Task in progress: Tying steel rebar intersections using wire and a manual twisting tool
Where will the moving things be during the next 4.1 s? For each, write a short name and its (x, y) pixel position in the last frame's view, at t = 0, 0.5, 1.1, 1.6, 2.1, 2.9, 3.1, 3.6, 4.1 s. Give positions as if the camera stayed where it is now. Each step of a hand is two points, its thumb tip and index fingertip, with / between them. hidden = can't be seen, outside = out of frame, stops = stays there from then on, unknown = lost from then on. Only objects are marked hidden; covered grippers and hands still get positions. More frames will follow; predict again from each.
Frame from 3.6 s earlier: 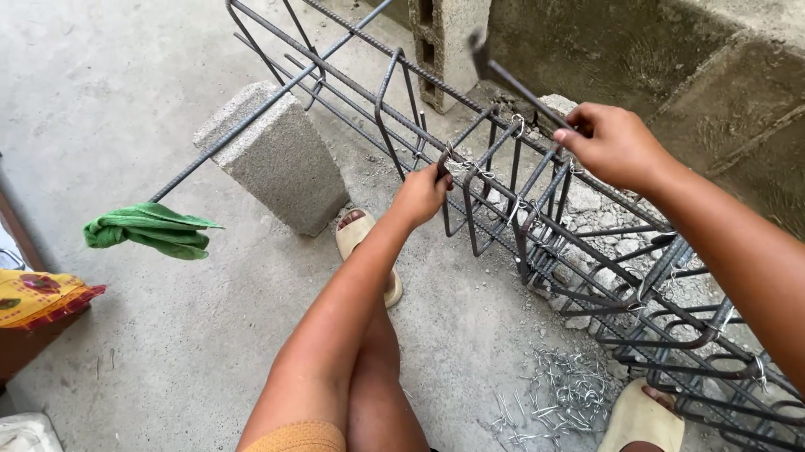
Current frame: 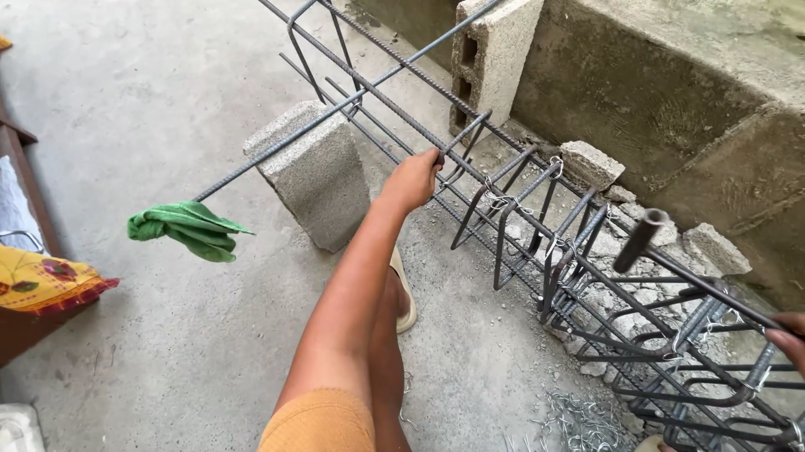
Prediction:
T-handled steel twisting hook: (711, 289) (524, 69) (520, 94) (548, 84) (532, 96) (528, 105) (525, 123) (538, 107) (551, 94)
left hand: (435, 168)/(436, 165) (437, 166)/(436, 163) (440, 168)/(440, 165) (443, 171)/(441, 167) (437, 171)/(440, 170) (441, 170)/(444, 168) (440, 170)/(443, 170) (438, 174)/(439, 172) (452, 184)/(435, 189)
right hand: (765, 327)/(767, 315) (558, 105)/(545, 74) (536, 130)/(526, 107) (564, 130)/(562, 98) (557, 140)/(549, 108) (549, 139)/(541, 119) (552, 159)/(542, 139) (561, 160)/(555, 126) (573, 133)/(566, 105)

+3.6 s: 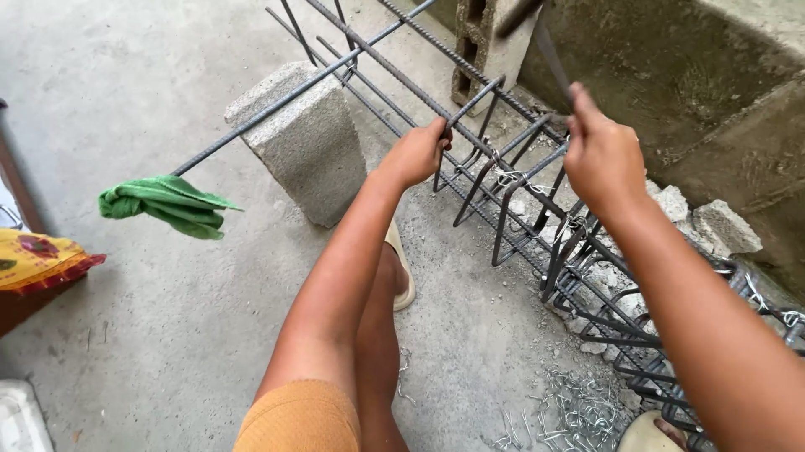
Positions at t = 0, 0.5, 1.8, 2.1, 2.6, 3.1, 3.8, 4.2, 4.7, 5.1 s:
T-handled steel twisting hook: (556, 63) (572, 48) (556, 86) (561, 81) (554, 99) (760, 188) outside outside outside (654, 233)
left hand: (441, 141)/(442, 140) (455, 152)/(437, 158) (448, 157)/(447, 164) (443, 157)/(443, 162) (436, 157)/(435, 161) (422, 172)/(407, 156) outside outside (713, 391)/(675, 382) (635, 291)/(625, 307)
right hand: (579, 124)/(574, 85) (595, 93)/(588, 60) (585, 133)/(575, 104) (579, 123)/(572, 91) (583, 134)/(574, 110) outside outside outside (583, 445)/(585, 426) outside

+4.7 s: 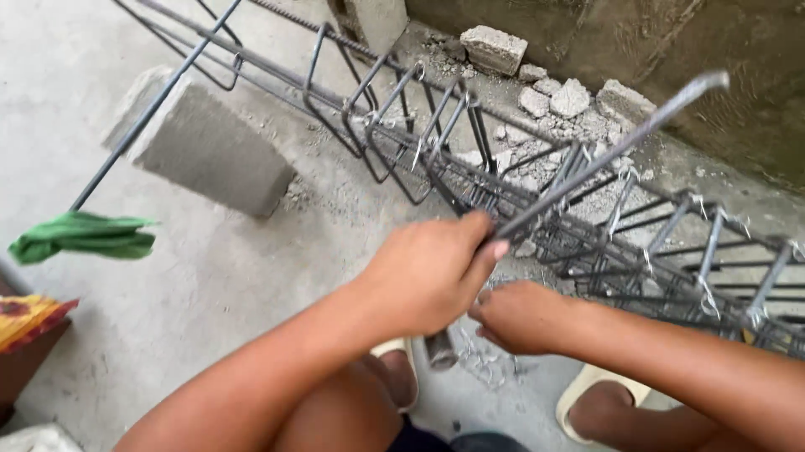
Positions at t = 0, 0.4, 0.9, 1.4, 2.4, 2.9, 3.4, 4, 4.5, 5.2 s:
T-handled steel twisting hook: (560, 191) (450, 128) (424, 130) (436, 142) hidden hidden hidden (650, 178) outside outside
bent piece of tie wire: hidden hidden hidden hidden hidden (740, 406) outside (731, 222) outside outside
left hand: (494, 248)/(474, 250) (443, 184)/(444, 200) (461, 213)/(471, 226) (459, 221)/(469, 232) unknown
right hand: (486, 332)/(487, 316) (510, 362)/(526, 357) (619, 254)/(596, 256) (641, 234)/(615, 233) (694, 412)/(695, 409) (731, 417)/(719, 409) outside (731, 216)/(700, 194) outside unknown

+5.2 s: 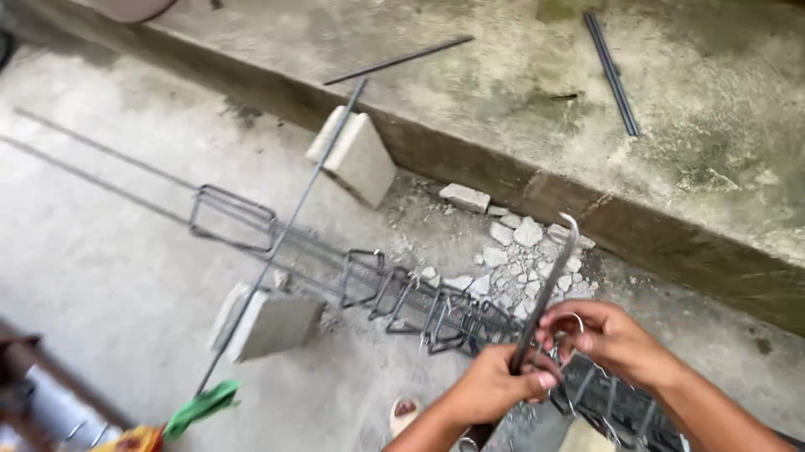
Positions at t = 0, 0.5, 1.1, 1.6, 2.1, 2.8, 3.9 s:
T-handled steel twisting hook: (535, 320) outside outside outside outside (18, 441) (271, 288)
bent piece of tie wire: (572, 324) outside outside outside (547, 334) outside hidden
left hand: (548, 384)/(552, 380) outside outside outside outside outside outside
right hand: (572, 341)/(543, 322) outside outside (520, 431)/(495, 380) (545, 345)/(518, 313) outside unknown

